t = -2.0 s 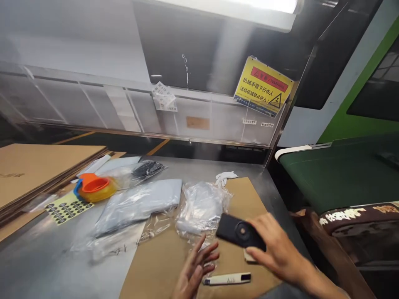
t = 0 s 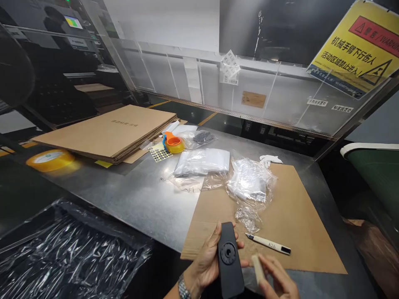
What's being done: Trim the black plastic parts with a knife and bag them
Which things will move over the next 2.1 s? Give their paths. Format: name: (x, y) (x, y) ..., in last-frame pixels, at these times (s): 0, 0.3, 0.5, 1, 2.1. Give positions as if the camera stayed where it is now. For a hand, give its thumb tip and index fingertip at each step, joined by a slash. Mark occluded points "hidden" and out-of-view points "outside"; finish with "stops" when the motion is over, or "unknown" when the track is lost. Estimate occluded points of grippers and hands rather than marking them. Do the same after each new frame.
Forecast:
black plastic housing: (229, 259) (229, 279) (231, 298) outside (223, 266)
beige wedge-shaped pad: (258, 270) (245, 266) (237, 268) (239, 277) (233, 285)
left hand: (224, 226)/(235, 227) (224, 233)/(250, 254) (232, 244)/(245, 291) (238, 249)/(251, 277) (223, 229)/(230, 230)
right hand: (263, 277)/(260, 253) (255, 281)/(245, 256) (248, 286)/(234, 265) (254, 291)/(238, 270) (239, 296)/(229, 270)

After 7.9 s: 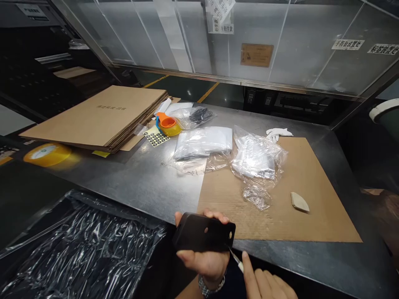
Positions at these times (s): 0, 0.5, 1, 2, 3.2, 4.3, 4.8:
black plastic housing: (204, 234) (206, 237) (209, 228) (223, 224) (229, 227) (249, 238) (253, 244)
cream utility knife: hidden hidden (254, 260) (261, 258) (262, 261) (263, 258) (262, 256)
left hand: (175, 254)/(179, 214) (180, 259)/(177, 218) (183, 234)/(188, 204) (206, 207)/(214, 194) (216, 205)/(222, 195) (243, 212)/(258, 231) (249, 219)/(260, 241)

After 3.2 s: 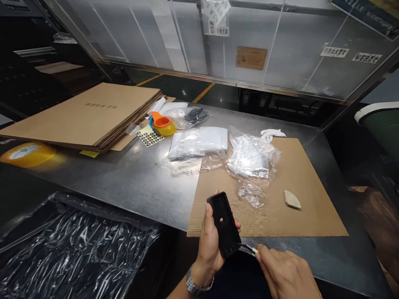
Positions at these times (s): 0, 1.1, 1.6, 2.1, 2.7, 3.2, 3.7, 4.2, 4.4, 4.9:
black plastic housing: (224, 224) (243, 235) (248, 241) (250, 254) (250, 256) (253, 268) (251, 260) (251, 255) (247, 253) (242, 241)
cream utility knife: (255, 252) (256, 250) (255, 249) (280, 207) (289, 208) stops
left hand: (211, 203)/(218, 193) (238, 210)/(252, 227) (244, 216)/(254, 237) (246, 221)/(264, 246) (248, 223)/(266, 247) (250, 231)/(272, 266) (247, 226)/(267, 253) (246, 225)/(252, 224) (243, 222)/(252, 222) (236, 214)/(255, 235)
right hand: (264, 255)/(258, 256) (245, 256)/(255, 263) (241, 261)/(258, 264) (275, 207)/(274, 210) (255, 249)/(252, 215) (260, 227)/(253, 231) (264, 224)/(259, 217) (261, 224)/(264, 247) (252, 244)/(254, 243) (258, 262)/(251, 230)

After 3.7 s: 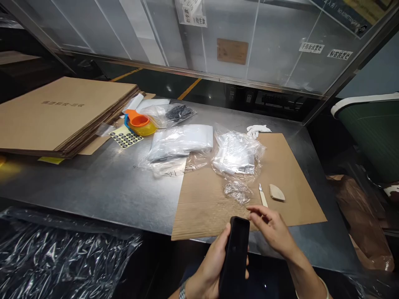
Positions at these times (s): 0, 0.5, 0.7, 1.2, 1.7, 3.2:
black plastic housing: (235, 256) (235, 251) (231, 250) (226, 238) (227, 236) hidden
left hand: (231, 223)/(251, 247) (228, 223)/(237, 220) (226, 219)/(236, 218) (220, 212)/(238, 231) (228, 213)/(239, 216) (231, 179)/(236, 172)
right hand: (247, 220)/(243, 213) (244, 220)/(247, 242) (236, 240)/(238, 239) (241, 258)/(235, 227) (250, 212)/(246, 217) (243, 165)/(244, 164)

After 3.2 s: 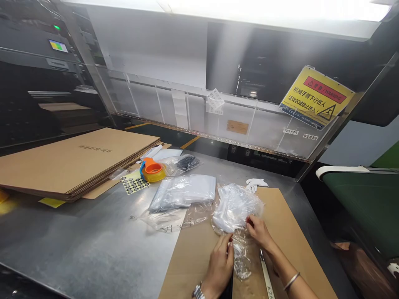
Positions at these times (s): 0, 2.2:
small clear plastic bag: (241, 245) outside
left hand: (231, 243)/(237, 233) (225, 292)/(227, 296)
right hand: (243, 224)/(244, 222) outside

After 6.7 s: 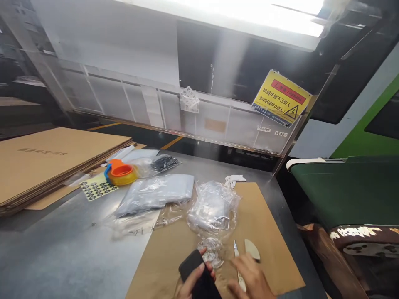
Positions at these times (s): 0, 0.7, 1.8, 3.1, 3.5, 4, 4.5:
black plastic housing: (199, 277) outside outside outside outside outside outside
beige wedge-shaped pad: (252, 249) outside hidden outside (220, 296) (248, 255) (248, 255)
left hand: (208, 261)/(207, 249) outside (177, 262)/(198, 254) (186, 271)/(196, 274) (174, 272)/(188, 259) outside/(194, 278) outside/(193, 284)
right hand: (227, 279)/(226, 262) outside/(187, 298) unknown

